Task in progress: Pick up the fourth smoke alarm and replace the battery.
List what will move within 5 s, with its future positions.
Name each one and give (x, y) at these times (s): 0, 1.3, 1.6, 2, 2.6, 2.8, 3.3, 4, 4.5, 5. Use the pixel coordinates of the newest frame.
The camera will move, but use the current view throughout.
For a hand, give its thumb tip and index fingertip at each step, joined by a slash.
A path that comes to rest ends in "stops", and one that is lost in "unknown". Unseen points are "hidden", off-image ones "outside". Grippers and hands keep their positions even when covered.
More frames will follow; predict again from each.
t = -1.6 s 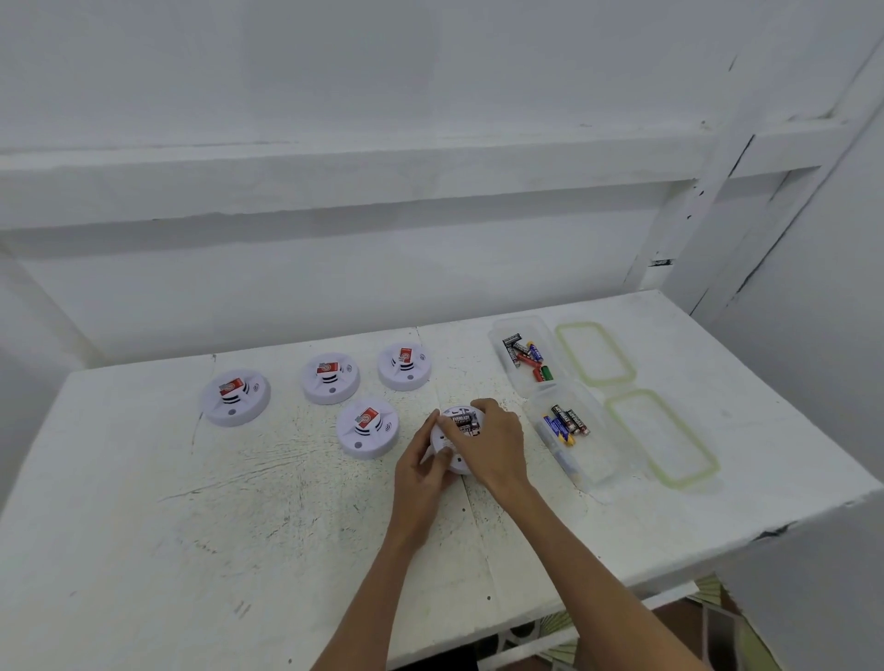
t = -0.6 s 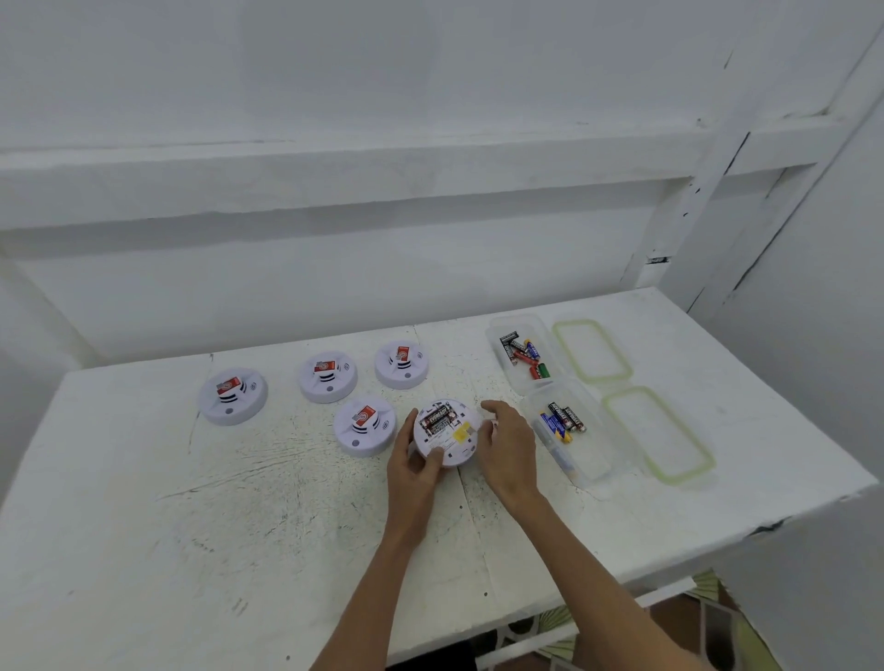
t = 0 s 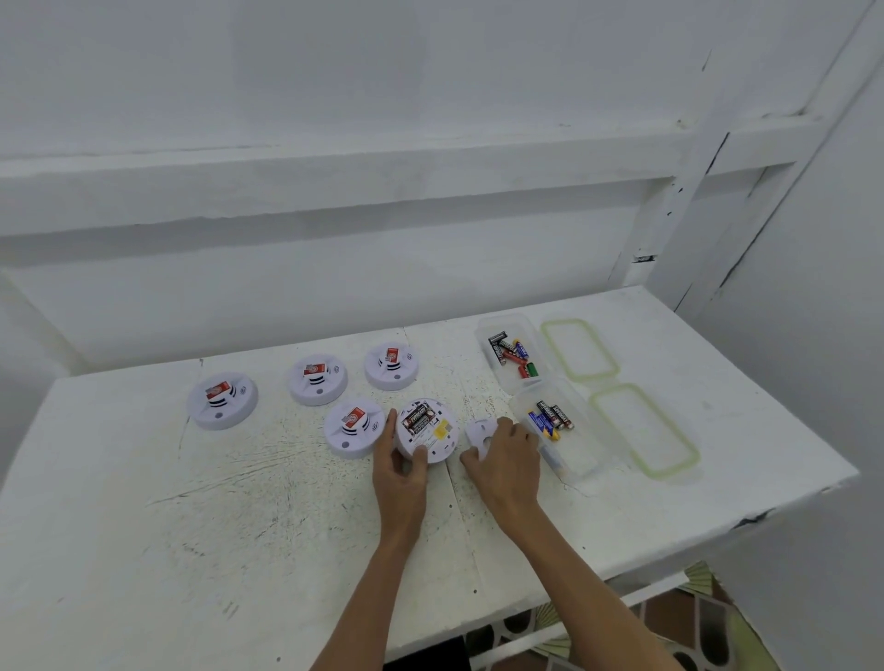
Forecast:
white round smoke alarm: (427, 430) (430, 437) (428, 435) (430, 438) (436, 438) (442, 436) (461, 432) stops
white mounting plate: (481, 436) (431, 430) (431, 431) (435, 435) (438, 432) (444, 425) hidden hidden hidden hidden
left hand: (421, 446)/(393, 412) (402, 435)/(395, 413) (404, 435)/(397, 415) (409, 433)/(402, 418) (402, 433)/(409, 420) (407, 447)/(415, 419) (454, 452)/(430, 415) (451, 456)/(427, 413) (451, 457)/(426, 413) (438, 445)/(425, 413)
right hand: (473, 448)/(498, 432) (420, 458)/(445, 413) (423, 463)/(450, 423) (431, 469)/(455, 430) (439, 470)/(462, 432) (454, 454)/(461, 429) (483, 439)/(482, 450) (481, 430)/(477, 455) stops

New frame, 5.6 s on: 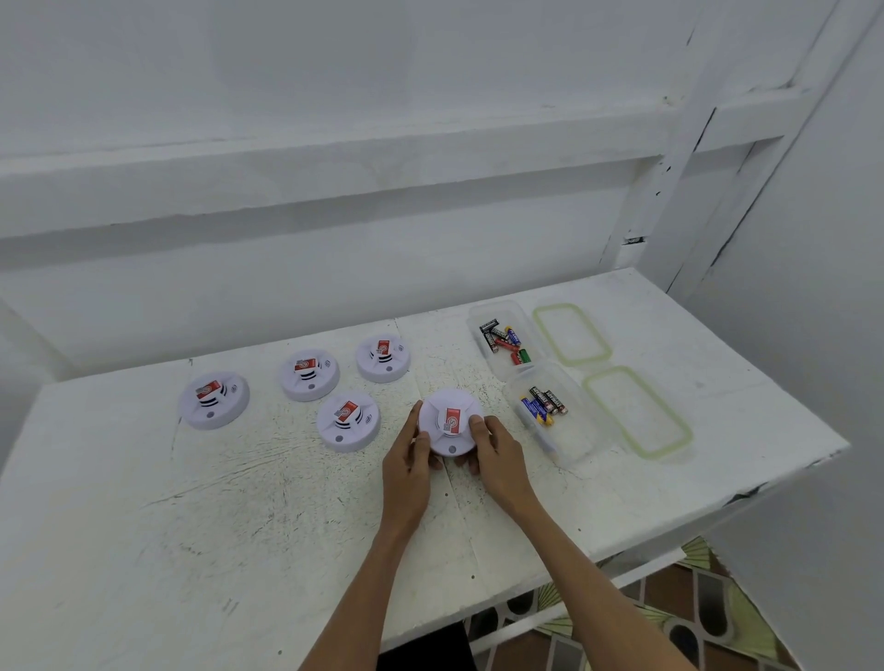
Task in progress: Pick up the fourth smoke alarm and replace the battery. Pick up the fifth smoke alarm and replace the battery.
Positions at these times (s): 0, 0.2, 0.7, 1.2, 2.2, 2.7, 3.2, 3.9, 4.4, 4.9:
white round smoke alarm: (450, 421) (450, 422) (450, 423) (451, 422) (451, 422) (451, 422) (428, 427) (255, 460) (252, 453) (256, 451)
left hand: (424, 432)/(418, 405) (423, 432)/(418, 405) (423, 432)/(418, 405) (423, 432)/(418, 406) (423, 432)/(418, 405) (423, 432)/(418, 405) (402, 438)/(396, 411) (276, 485)/(243, 455) (279, 477)/(226, 454) (325, 448)/(281, 405)
right hand: (475, 417)/(469, 440) (474, 417)/(469, 441) (476, 419)/(470, 442) (475, 419)/(471, 443) (476, 420)/(472, 444) (476, 419)/(471, 443) (453, 420)/(454, 446) (278, 456)/(287, 461) (288, 468)/(292, 449) (342, 443)/(369, 399)

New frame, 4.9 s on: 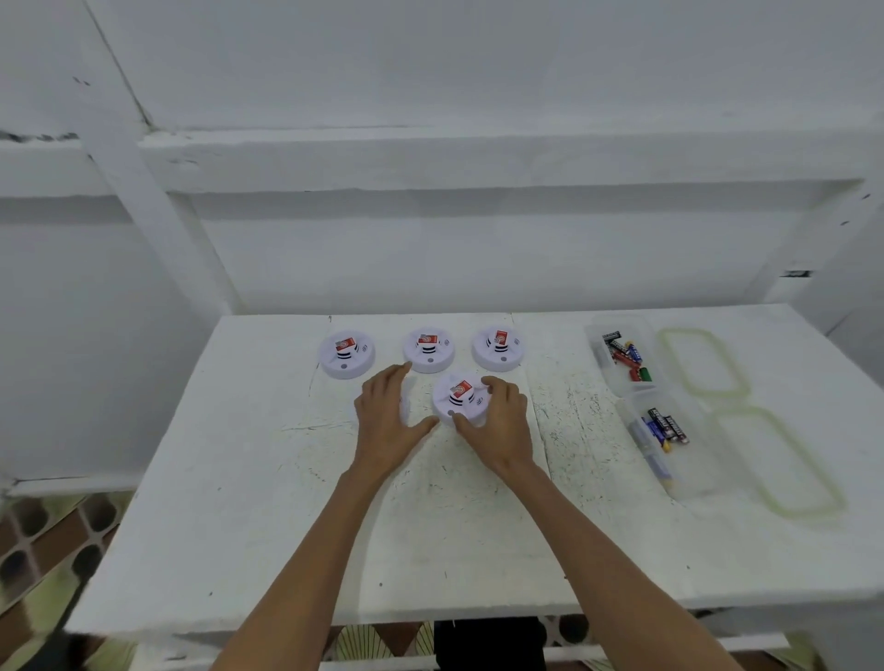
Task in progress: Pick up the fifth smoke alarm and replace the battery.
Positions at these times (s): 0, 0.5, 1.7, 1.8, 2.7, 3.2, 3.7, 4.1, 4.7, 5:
white round smoke alarm: (460, 397) (460, 398) (528, 430) (527, 430) (526, 431) (526, 432) (540, 434) stops
white mounting plate: hidden hidden (544, 424) (542, 424) (555, 422) (599, 437) (605, 440) (600, 440) (616, 444) (616, 444)
black AA battery: hidden hidden hidden hidden (511, 413) (519, 411) (539, 414) stops
blue and yellow AA battery: hidden hidden hidden hidden (516, 423) (522, 421) (540, 424) (539, 424) (529, 424) (527, 424)
left hand: (442, 417)/(407, 370) (459, 420)/(448, 390) (507, 406)/(533, 410) (507, 405)/(531, 410) (500, 405)/(526, 407) (523, 436)/(513, 418) (531, 432)/(521, 401) stops
right hand: (455, 417)/(484, 382) (449, 418)/(473, 384) (521, 435)/(550, 410) (521, 437)/(548, 410) (535, 432)/(561, 403) (595, 431)/(612, 415) (590, 452)/(609, 430) (593, 451)/(596, 441) (542, 424)/(533, 410) (533, 415)/(526, 407)

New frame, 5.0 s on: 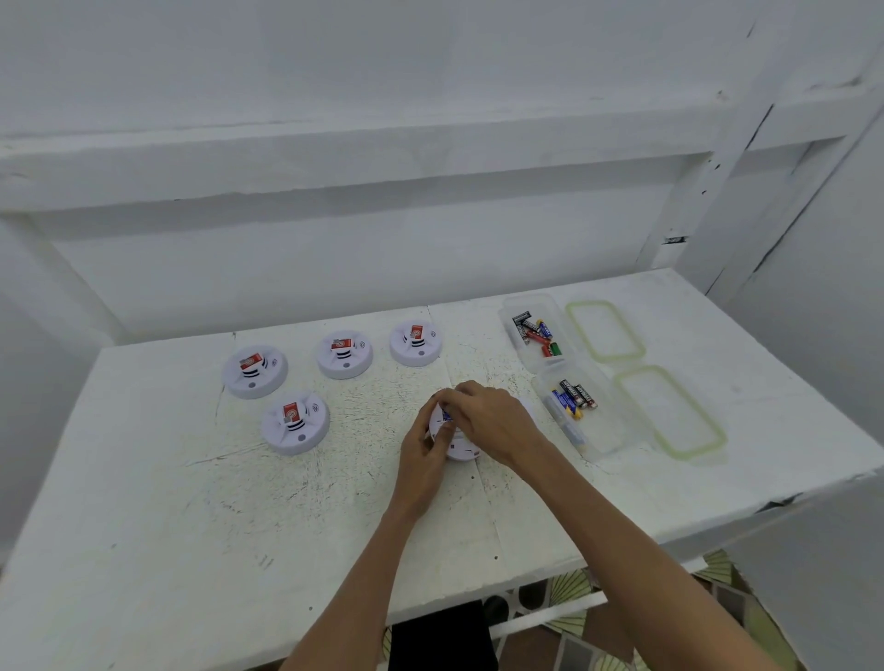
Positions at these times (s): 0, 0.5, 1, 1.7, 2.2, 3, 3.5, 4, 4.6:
black AA battery: (455, 403) (453, 403) (453, 402) (455, 402) (458, 402) (573, 388) stops
left hand: (447, 422)/(442, 396) (450, 429)/(450, 399) (455, 425)/(449, 398) (450, 433)/(454, 409) (452, 423)/(444, 395) stops
right hand: (450, 406)/(443, 398) (446, 399)/(459, 400) (446, 404)/(457, 401) (443, 403)/(449, 403) (455, 405)/(450, 398) (581, 395)/(573, 386) (584, 398)/(567, 390) (509, 391)/(501, 395) (480, 401)/(478, 420)

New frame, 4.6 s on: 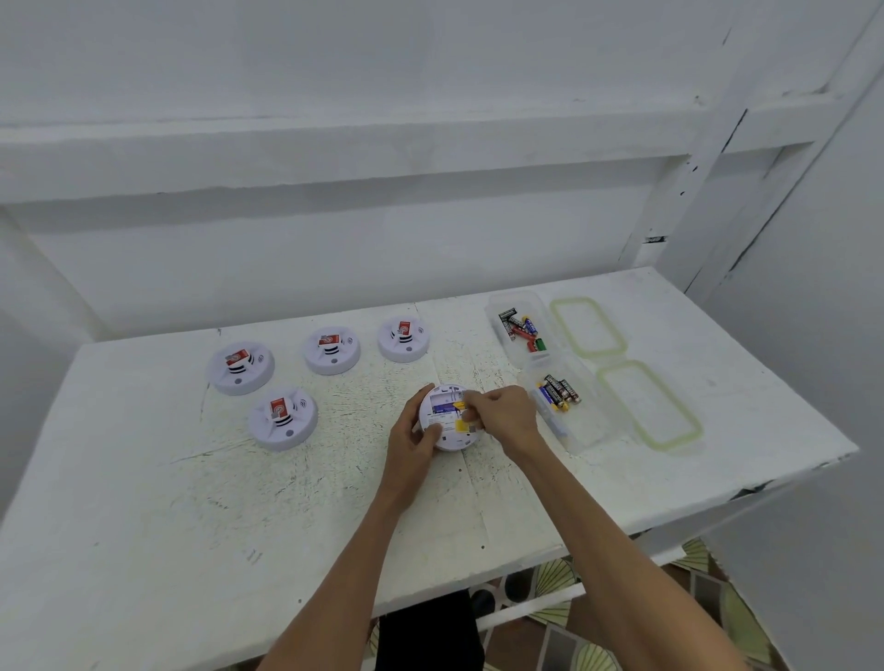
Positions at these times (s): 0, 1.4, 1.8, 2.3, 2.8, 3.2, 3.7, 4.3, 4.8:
blue and yellow AA battery: (449, 407) (554, 386) stops
black AA battery: hidden hidden hidden hidden hidden hidden (507, 321) (501, 332) (461, 380)
right hand: (467, 395)/(465, 414) (560, 400)/(553, 398) (560, 362)/(555, 376) (527, 339)/(525, 352) (520, 333)/(506, 329) (517, 336)/(509, 330) (509, 326)/(508, 320) (494, 326)/(493, 341) (444, 374)/(464, 372)

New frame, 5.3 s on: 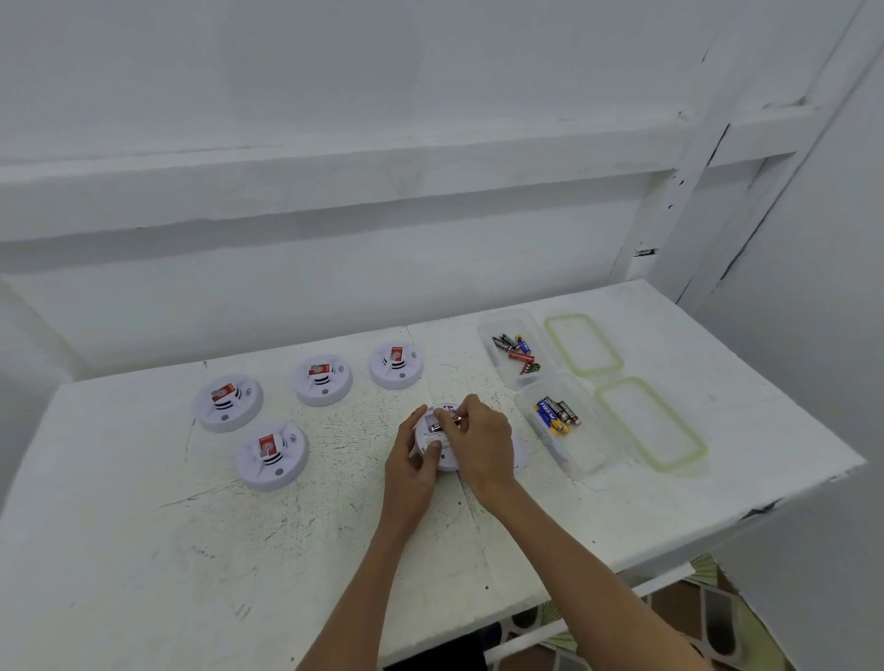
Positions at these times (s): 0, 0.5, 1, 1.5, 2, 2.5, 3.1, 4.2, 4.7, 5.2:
black AA battery: hidden hidden hidden hidden hidden (503, 342) (498, 332) (447, 415) (448, 416) (433, 419)
right hand: (440, 408)/(458, 423) (449, 429)/(451, 422) (512, 354)/(505, 356) (510, 355)/(500, 341) (504, 356)/(499, 346) (505, 360)/(507, 341) (496, 334)/(498, 326) (424, 413)/(452, 391) (428, 418)/(447, 398) (441, 408)/(442, 402)

